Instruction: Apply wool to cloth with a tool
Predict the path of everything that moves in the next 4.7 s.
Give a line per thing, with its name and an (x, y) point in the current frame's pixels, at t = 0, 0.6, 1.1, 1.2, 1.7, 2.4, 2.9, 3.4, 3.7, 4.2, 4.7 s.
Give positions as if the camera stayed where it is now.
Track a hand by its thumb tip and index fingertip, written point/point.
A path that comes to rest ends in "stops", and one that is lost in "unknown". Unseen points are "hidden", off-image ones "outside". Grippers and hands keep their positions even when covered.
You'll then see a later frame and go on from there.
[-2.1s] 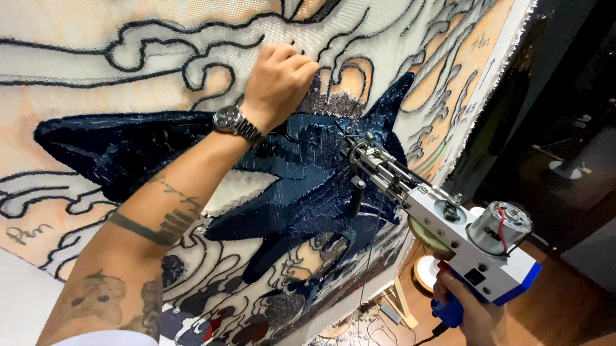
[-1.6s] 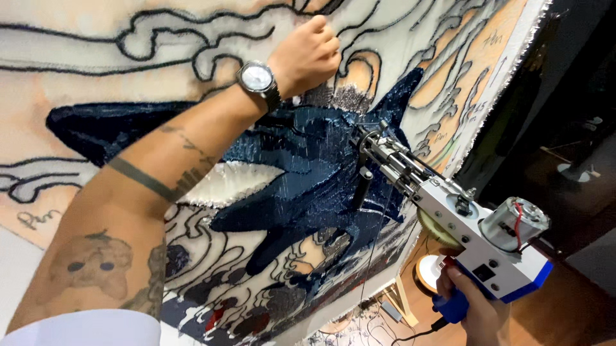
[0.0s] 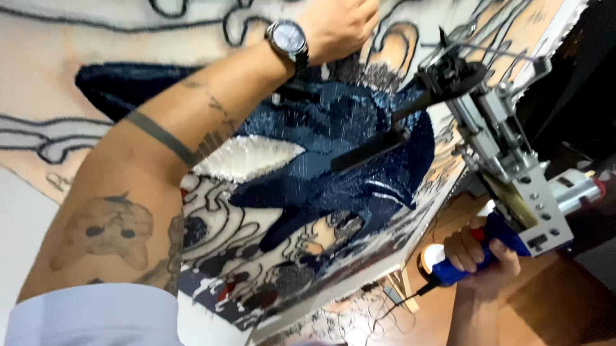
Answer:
white and blue tufting gun: (505, 178) (514, 182) (506, 199) (505, 202) (485, 182) (481, 188) (484, 193) (483, 171) (484, 142) (480, 134) (470, 123)
dark yarn strand: (396, 225) (396, 225) (396, 225) (396, 225) (396, 225) (396, 225) (400, 186) (390, 186) stops
left hand: (370, 21)/(367, 16) (372, 45)/(351, 46) (335, 155)/(350, 127) (351, 158)/(351, 153) (395, 174)/(369, 153) (421, 176)/(403, 153) (406, 178)/(402, 174) (414, 159)/(387, 136) (410, 151)/(383, 129) (406, 148)/(377, 125) (396, 141)/(370, 121)
right hand: (490, 244)/(470, 224) (492, 251)/(472, 230) (490, 255)/(468, 236) (489, 256)/(465, 238) (479, 234)/(465, 220) (478, 244)/(466, 229) (482, 247)/(463, 228) (474, 222)/(479, 209) (480, 200)/(474, 196) (477, 192)/(465, 186) (468, 181)/(465, 176)

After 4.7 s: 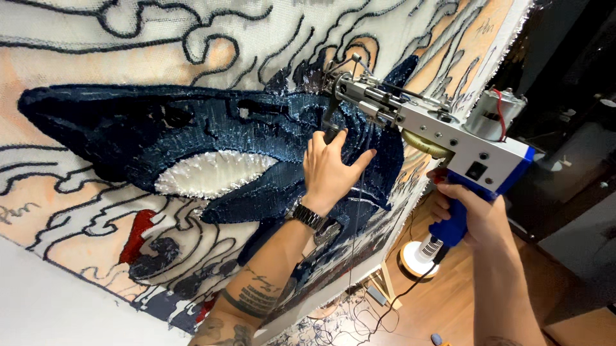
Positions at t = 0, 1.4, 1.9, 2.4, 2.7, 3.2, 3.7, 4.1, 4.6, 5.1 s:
white and blue tufting gun: (438, 132) (427, 115) (428, 110) (451, 139) (468, 143) (494, 144) (468, 155) (509, 179) (469, 152) (457, 140)
dark yarn strand: (360, 192) hidden hidden (380, 152) (396, 151) (400, 162) (388, 171) (408, 179) (387, 176) (375, 172)
left hand: (371, 151)/(344, 132) (321, 126)/(339, 118) (324, 121)/(340, 110) (379, 126)/(383, 125) (406, 130)/(394, 126) (411, 145)/(403, 142) (391, 163)/(387, 156) (416, 173)/(411, 169) (390, 174)/(385, 166) (381, 166)/(374, 162)
right hand: (440, 187)/(437, 182) (424, 179)/(420, 168) (430, 172)/(416, 164) (453, 199)/(452, 183) (470, 208)/(452, 189) (492, 216)/(472, 194) (474, 218)/(457, 201) (511, 247)/(493, 223) (483, 214)/(464, 199) (471, 200)/(453, 188)

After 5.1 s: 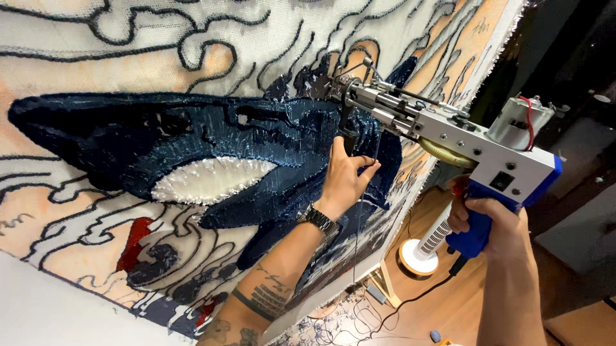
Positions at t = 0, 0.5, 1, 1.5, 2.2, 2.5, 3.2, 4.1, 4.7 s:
white and blue tufting gun: (454, 140) (441, 132) (423, 125) (427, 115) (439, 116) (458, 138) (466, 158) (459, 151) (444, 136)
dark yarn strand: (373, 173) (366, 167) (357, 178) (370, 170) (390, 158) (399, 152) (407, 169) (390, 173) (379, 171)
left hand: (379, 167)/(371, 163) (375, 159)/(368, 154) (369, 152)/(357, 132) (373, 144)/(347, 114) (387, 125)/(363, 107) (391, 124)/(393, 119) (413, 149)/(405, 144) (397, 155)/(390, 152) (389, 148)/(383, 148)
right hand: (469, 201)/(451, 189) (455, 193)/(451, 175) (429, 189)/(422, 175) (433, 185)/(425, 169) (448, 183)/(425, 165) (465, 205)/(454, 182) (477, 228)/(467, 202) (474, 216)/(464, 191) (459, 200)/(447, 179)

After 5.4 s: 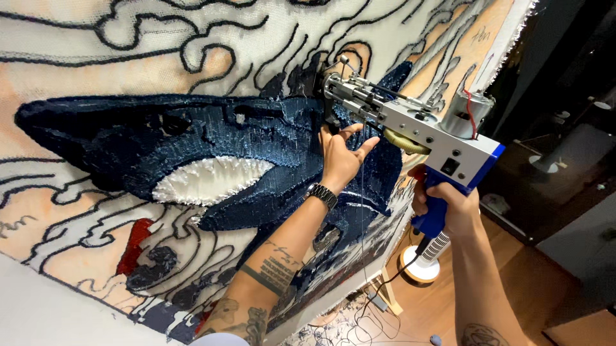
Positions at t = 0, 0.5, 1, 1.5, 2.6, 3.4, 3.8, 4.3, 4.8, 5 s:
white and blue tufting gun: (417, 131) (423, 131) (426, 123) (430, 116) (462, 152) (499, 164) (462, 157) (451, 148) (434, 137) (435, 133)
dark yarn strand: (364, 178) (364, 178) hidden hidden (389, 158) (406, 161) (387, 173) (378, 171) (367, 179) (370, 176)
left hand: (377, 144)/(361, 131) (380, 142)/(354, 125) (375, 139)/(348, 121) (383, 128)/(351, 109) (398, 131)/(395, 129) (420, 145)/(413, 140) (394, 157)/(391, 157) (387, 154)/(383, 153) (379, 145)/(372, 137) (380, 139)/(371, 131)
right hand: (428, 192)/(417, 171) (433, 197)/(419, 178) (436, 193)/(423, 174) (445, 185)/(424, 167) (468, 218)/(449, 189) (504, 242)/(478, 209) (479, 225)/(457, 199) (471, 214)/(445, 190) (449, 200)/(441, 170) (449, 198)/(442, 168)

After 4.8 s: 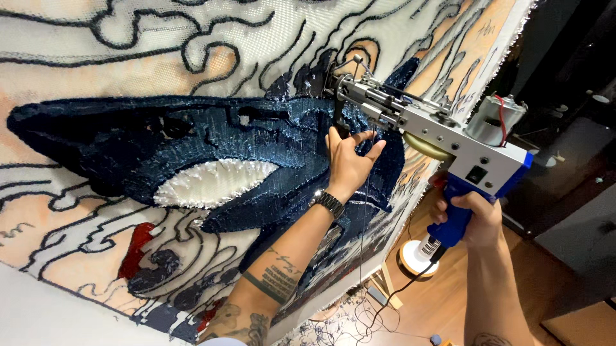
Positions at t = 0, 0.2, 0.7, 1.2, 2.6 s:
white and blue tufting gun: (439, 136) (440, 131) (441, 117) (460, 152) (467, 158)
dark yarn strand: (370, 178) (373, 175) (382, 168) (393, 160) (388, 173)
left hand: (382, 143)/(374, 135) (383, 138)/(374, 129) (390, 125)/(373, 111) (398, 132)/(395, 135) (395, 158)/(389, 155)
right hand: (454, 200)/(446, 170) (454, 198)/(447, 168) (459, 187)/(447, 157) (463, 204)/(452, 184) (473, 208)/(475, 209)

